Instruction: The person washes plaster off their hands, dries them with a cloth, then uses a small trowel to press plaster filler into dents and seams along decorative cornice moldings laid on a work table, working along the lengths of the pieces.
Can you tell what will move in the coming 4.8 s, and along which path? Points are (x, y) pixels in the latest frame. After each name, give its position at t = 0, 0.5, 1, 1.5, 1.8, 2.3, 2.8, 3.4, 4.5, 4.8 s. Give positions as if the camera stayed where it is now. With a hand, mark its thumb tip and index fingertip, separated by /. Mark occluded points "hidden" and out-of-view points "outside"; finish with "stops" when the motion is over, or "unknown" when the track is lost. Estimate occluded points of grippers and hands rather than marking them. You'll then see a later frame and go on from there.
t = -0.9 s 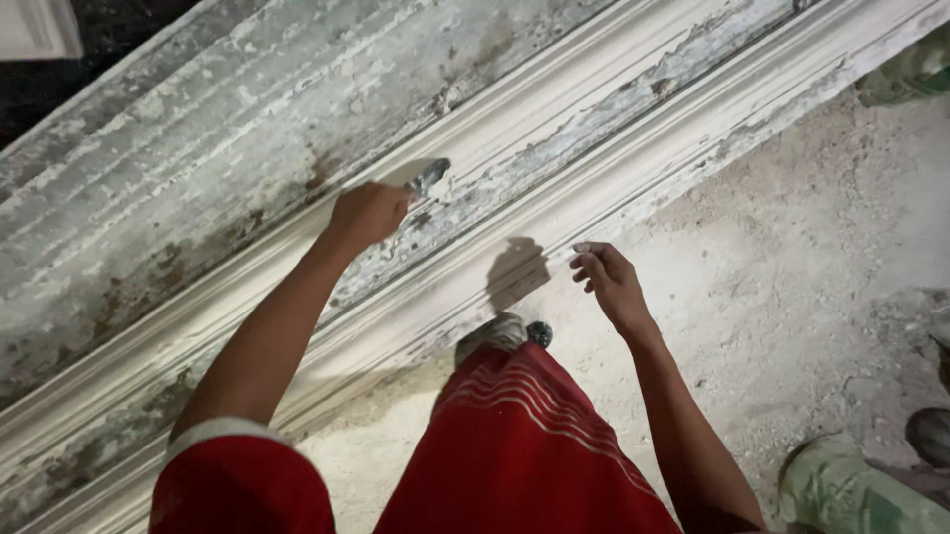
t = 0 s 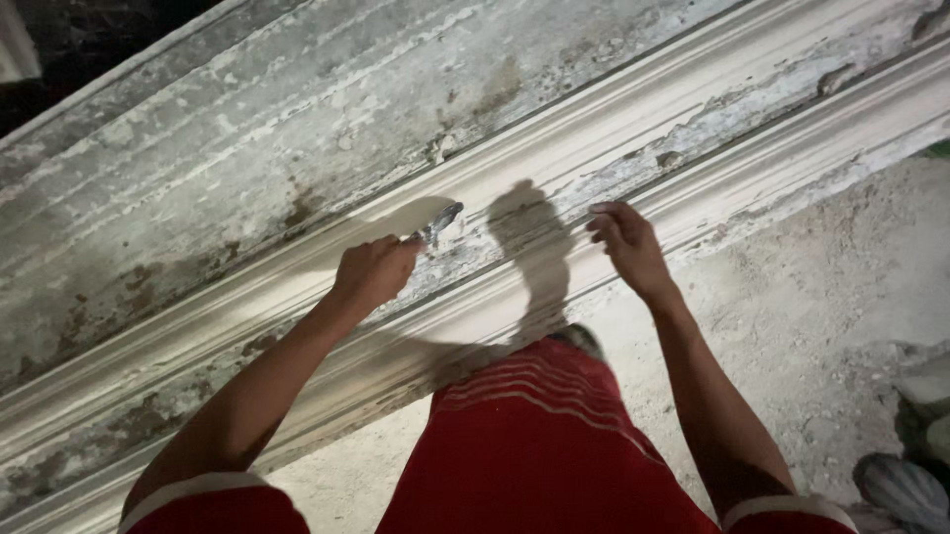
small metal trowel: (430, 230) (472, 209) (510, 189) (556, 168) (587, 155) (622, 136) (615, 132) (606, 142) (674, 113) (680, 110)
left hand: (412, 256)/(427, 246) (455, 240)/(469, 228) (493, 217)/(502, 212) (547, 196)/(549, 193) (574, 179)/(580, 177) (610, 158)/(607, 159) (597, 160)/(599, 158) (594, 165)/(602, 159) (666, 138)/(662, 140) (674, 138)/(671, 137)
right hand: (598, 221)/(591, 215) (595, 224)/(605, 200) (582, 222)/(598, 200) (584, 220)/(590, 204) (585, 227)/(592, 208) (591, 220)/(594, 206) (690, 160)/(703, 131) (706, 147)/(709, 133) (711, 147)/(715, 119) (716, 145)/(726, 116)

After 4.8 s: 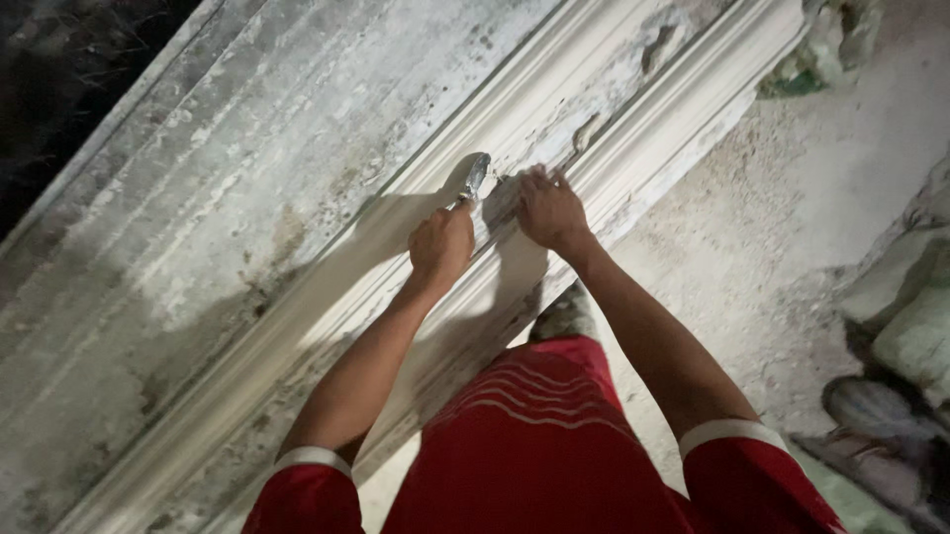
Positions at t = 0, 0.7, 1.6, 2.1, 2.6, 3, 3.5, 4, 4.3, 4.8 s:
small metal trowel: (469, 187) (512, 149) (579, 82) (593, 67) (586, 86) (619, 45) (654, 14) (663, 10) outside outside
left hand: (471, 215)/(473, 211) (514, 181)/(518, 166) (574, 117)/(573, 108) (597, 105)/(592, 97) (586, 121)/(583, 110) (618, 80)/(612, 75) (656, 46)/(651, 48) (671, 42)/(662, 40) outside outside
right hand: (517, 204)/(520, 172) (687, 133)/(697, 109) (715, 138)/(725, 124) (721, 130)/(722, 124) (723, 134)/(719, 128) (719, 133)/(718, 131) (718, 132)/(718, 132) (719, 131)/(718, 131) (724, 123)/(723, 123) (718, 136)/(720, 134)

